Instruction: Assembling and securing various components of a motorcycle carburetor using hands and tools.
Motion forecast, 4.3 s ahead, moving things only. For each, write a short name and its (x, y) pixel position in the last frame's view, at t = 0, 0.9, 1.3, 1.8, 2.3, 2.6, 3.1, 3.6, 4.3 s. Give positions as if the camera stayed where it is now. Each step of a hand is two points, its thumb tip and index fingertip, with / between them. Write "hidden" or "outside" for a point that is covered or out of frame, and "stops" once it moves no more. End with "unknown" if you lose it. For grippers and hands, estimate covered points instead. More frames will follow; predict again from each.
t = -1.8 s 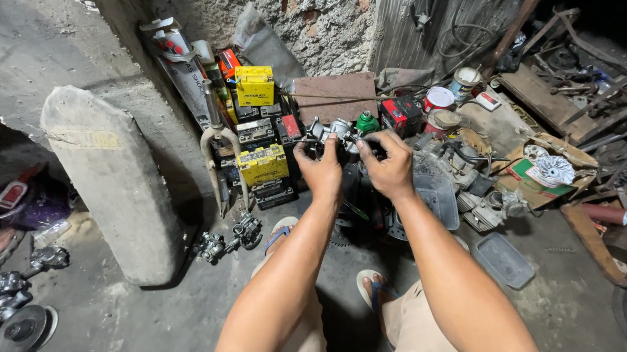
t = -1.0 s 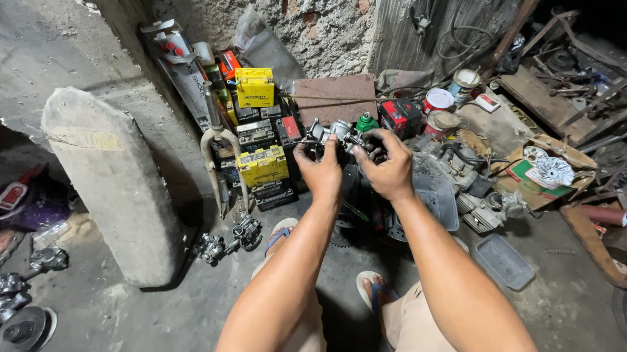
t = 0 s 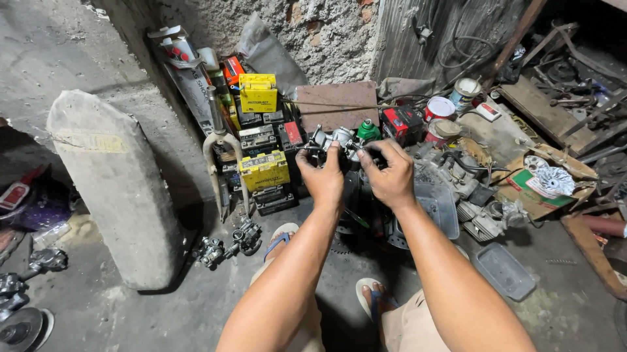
right hand: (361, 149)/(365, 148) (362, 147)/(365, 148) (361, 147)/(364, 147) (357, 153)/(366, 145) (358, 152)/(365, 147) (360, 154)/(370, 145) (362, 152)/(366, 153) (365, 153)/(366, 152) (360, 163)/(365, 159)

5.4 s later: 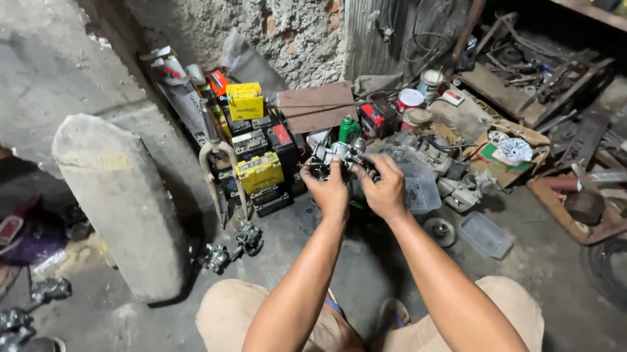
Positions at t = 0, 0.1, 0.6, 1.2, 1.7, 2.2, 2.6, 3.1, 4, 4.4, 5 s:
silver motorcycle carburetor: (335, 156) (338, 158) (344, 162) (341, 159) (343, 162) (342, 164) (341, 164) (340, 165) (337, 166) (319, 168) (310, 173)
screwdriver with black and red handle: hidden hidden hidden hidden hidden hidden hidden hidden hidden (354, 187) (367, 194)
left hand: (335, 157)/(311, 161) (339, 159)/(313, 163) (344, 165)/(318, 167) (341, 161)/(315, 163) (341, 162)/(318, 165) (341, 166)/(317, 169) (338, 167)/(316, 171) (337, 165)/(315, 169) (335, 167)/(313, 172) (313, 167)/(297, 174) (300, 172)/(288, 180)
right hand: (354, 167)/(359, 160) (357, 168)/(360, 162) (363, 172)/(370, 161) (361, 170)/(366, 163) (363, 169)/(368, 165) (365, 167)/(366, 169) (361, 170)/(362, 169) (359, 170)/(362, 167) (356, 168)/(358, 170) (361, 200)/(365, 187) (374, 201)/(376, 197)

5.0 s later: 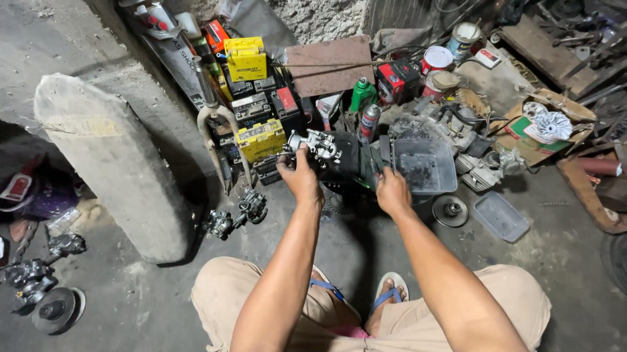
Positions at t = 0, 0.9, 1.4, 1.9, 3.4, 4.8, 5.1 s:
silver motorcycle carburetor: (312, 146) (310, 139) (305, 125) (310, 129) (307, 133) stops
screwdriver with black and red handle: (374, 169) (378, 158) (386, 161) (380, 160) stops
left hand: (300, 144)/(288, 152) (302, 135)/(285, 134) (301, 119)/(285, 121) (309, 126)/(291, 126) (311, 131)/(286, 124) stops
right hand: (382, 177)/(384, 173) (375, 176)/(383, 174) (406, 179)/(402, 166) (398, 179)/(396, 164) (414, 159)/(404, 166) (420, 159)/(410, 178) (421, 157)/(410, 175)

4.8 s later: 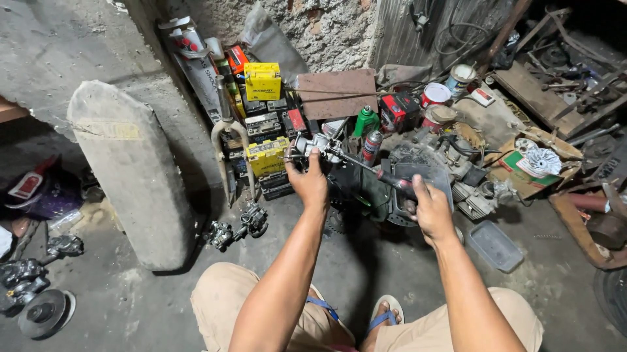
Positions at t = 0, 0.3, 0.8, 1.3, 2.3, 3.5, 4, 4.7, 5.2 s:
right hand: (418, 177)/(408, 194) (419, 174)/(409, 191) (413, 175)/(400, 183) (407, 176)/(405, 190) (414, 178)/(409, 190) (405, 185)/(407, 181) (417, 179)/(405, 187) (415, 178)/(406, 190) (413, 183)/(410, 180)

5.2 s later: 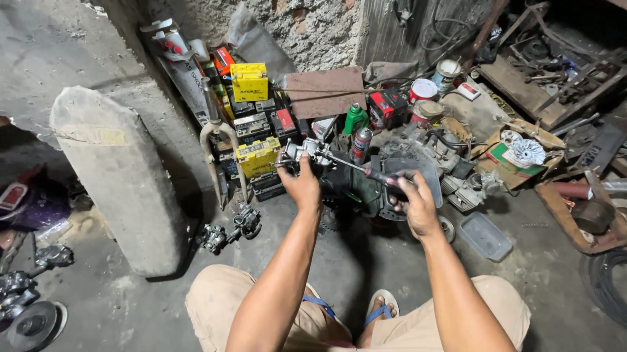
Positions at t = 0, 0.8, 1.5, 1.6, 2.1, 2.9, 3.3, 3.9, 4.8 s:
right hand: (403, 177)/(400, 174) (395, 182)/(400, 176) (397, 184)/(399, 179) (401, 180)/(398, 184) (405, 174)/(397, 191) (402, 176)/(392, 190) (400, 178)/(396, 179) stops

